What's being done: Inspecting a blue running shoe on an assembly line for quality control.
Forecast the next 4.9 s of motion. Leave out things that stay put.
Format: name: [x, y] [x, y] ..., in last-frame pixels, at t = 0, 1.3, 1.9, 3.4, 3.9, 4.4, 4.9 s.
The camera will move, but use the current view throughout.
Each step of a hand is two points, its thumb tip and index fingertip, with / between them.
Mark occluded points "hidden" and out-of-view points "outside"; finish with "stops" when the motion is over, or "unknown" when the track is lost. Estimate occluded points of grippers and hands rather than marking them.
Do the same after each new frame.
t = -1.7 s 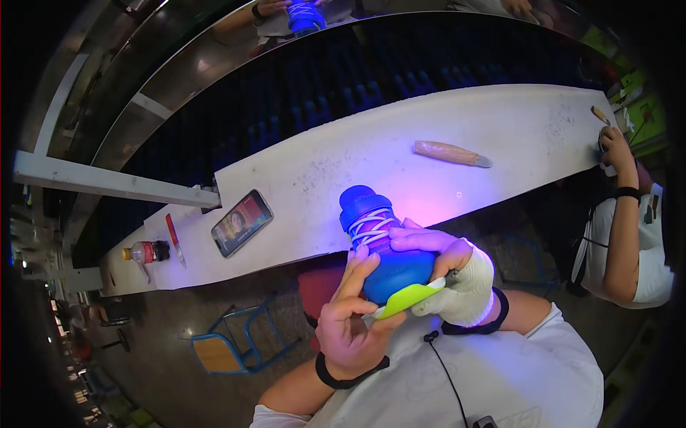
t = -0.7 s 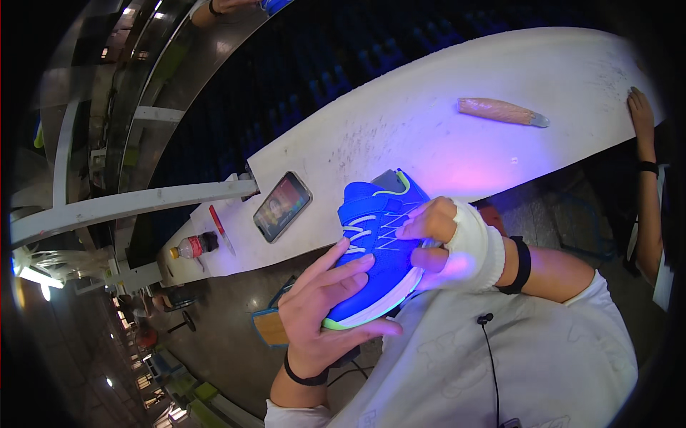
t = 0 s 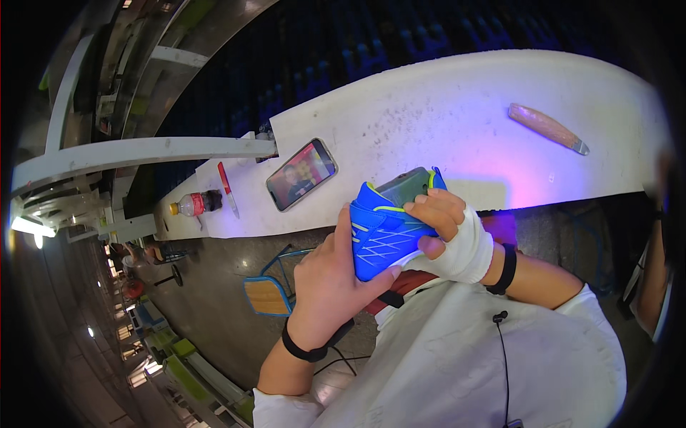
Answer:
blue running shoe with white and lime sole: [390, 227] [530, 215] [518, 188] [477, 151] [563, 245] [433, 239] [433, 222]
left hand: [395, 272]/[344, 204] [521, 260]/[502, 230] [492, 224]/[496, 206] [483, 178]/[440, 112] [558, 270]/[547, 210] [458, 317]/[432, 241] [438, 269]/[397, 219]
right hand: [413, 243]/[423, 231] [540, 275]/[571, 234] [551, 235]/[554, 193] [498, 81]/[449, 79] [611, 240]/[551, 196] [459, 267]/[479, 183] [483, 229]/[480, 173]

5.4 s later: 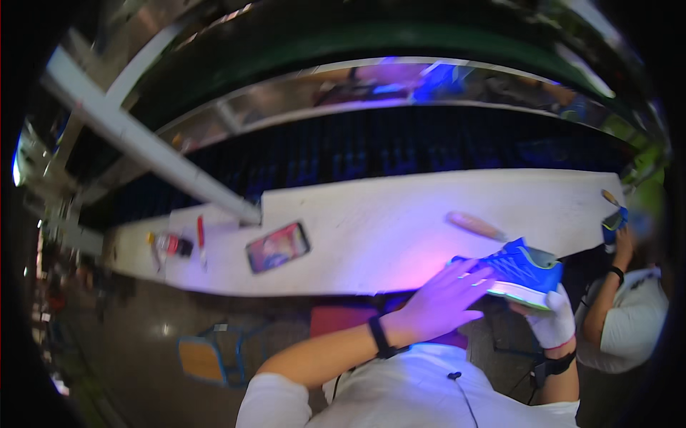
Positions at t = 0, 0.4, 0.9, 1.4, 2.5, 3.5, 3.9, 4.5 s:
wooden-handled scraper tool: [476, 226] [476, 226] [476, 226] [477, 224] [479, 219] [488, 215] [487, 213] hidden
left hand: [472, 314]/[488, 277] [374, 259]/[367, 233] [383, 256]/[375, 235] stops

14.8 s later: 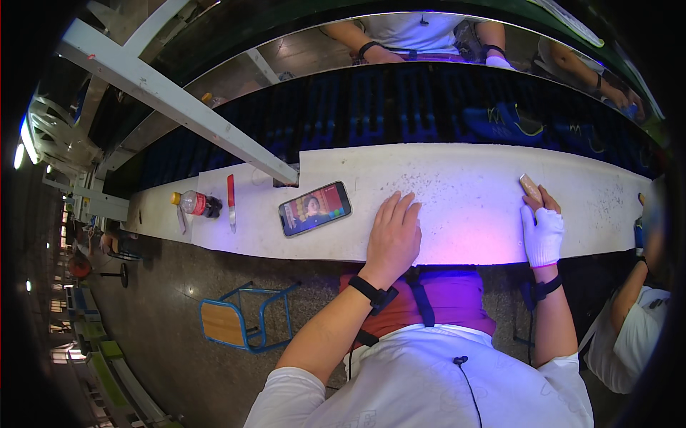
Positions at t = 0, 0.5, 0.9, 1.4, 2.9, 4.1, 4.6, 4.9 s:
wooden-handled scraper tool: [533, 192] [534, 192] [539, 204] stops
blue running shoe upper with strap: [504, 122] [504, 122] [504, 122] [476, 116] [433, 193] [474, 252] [470, 262] [447, 251]
white and lime shoe sole: [567, 19] [567, 19] [567, 19] [567, 19] [531, 243] [484, 301] [480, 313] [449, 301]
left hand: [414, 225]/[417, 206] [416, 225]/[417, 205] [412, 226]/[413, 208] [418, 229]/[411, 203] [445, 240]/[453, 216] [465, 317]/[436, 294] [453, 332]/[436, 287] [425, 303]/[421, 273]
right hand: [529, 209]/[529, 198] [528, 210]/[529, 199] [518, 144]/[523, 121] [493, 128]/[491, 114] [554, 244]/[559, 226] [476, 308]/[496, 288] [457, 326]/[490, 306] [432, 306]/[459, 283]

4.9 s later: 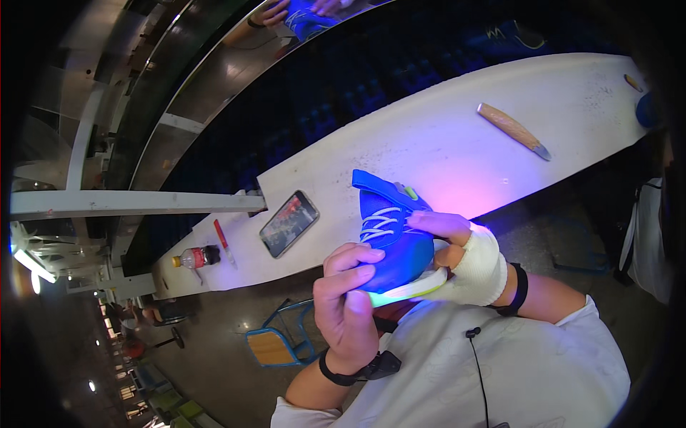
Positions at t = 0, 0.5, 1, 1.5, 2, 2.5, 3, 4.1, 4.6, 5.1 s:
blue running shoe upper with strap: [392, 235] [364, 247] [361, 250] [428, 217] [445, 221] [483, 189] [472, 187] [378, 181] [495, 178] [410, 238]
white and lime shoe sole: [405, 291] [365, 301] [385, 282] [467, 257] [470, 273] [499, 223] [488, 217] [396, 157] [506, 166] [443, 279]
left hand: [369, 304]/[366, 270] [381, 318]/[351, 280] [372, 296]/[326, 245] [426, 280]/[417, 229] [484, 273]/[459, 267] [473, 237]/[455, 220] [453, 223]/[442, 199] [407, 202]/[368, 162] [501, 229]/[459, 165] [448, 304]/[415, 227]
right hand: [412, 289]/[430, 259] [404, 266]/[403, 255] [395, 262]/[390, 255] [452, 285]/[465, 222] [476, 306]/[478, 247] [539, 229]/[536, 188] [514, 220]/[511, 184] [372, 131]/[356, 131] [521, 141]/[453, 124] [453, 269]/[452, 214]

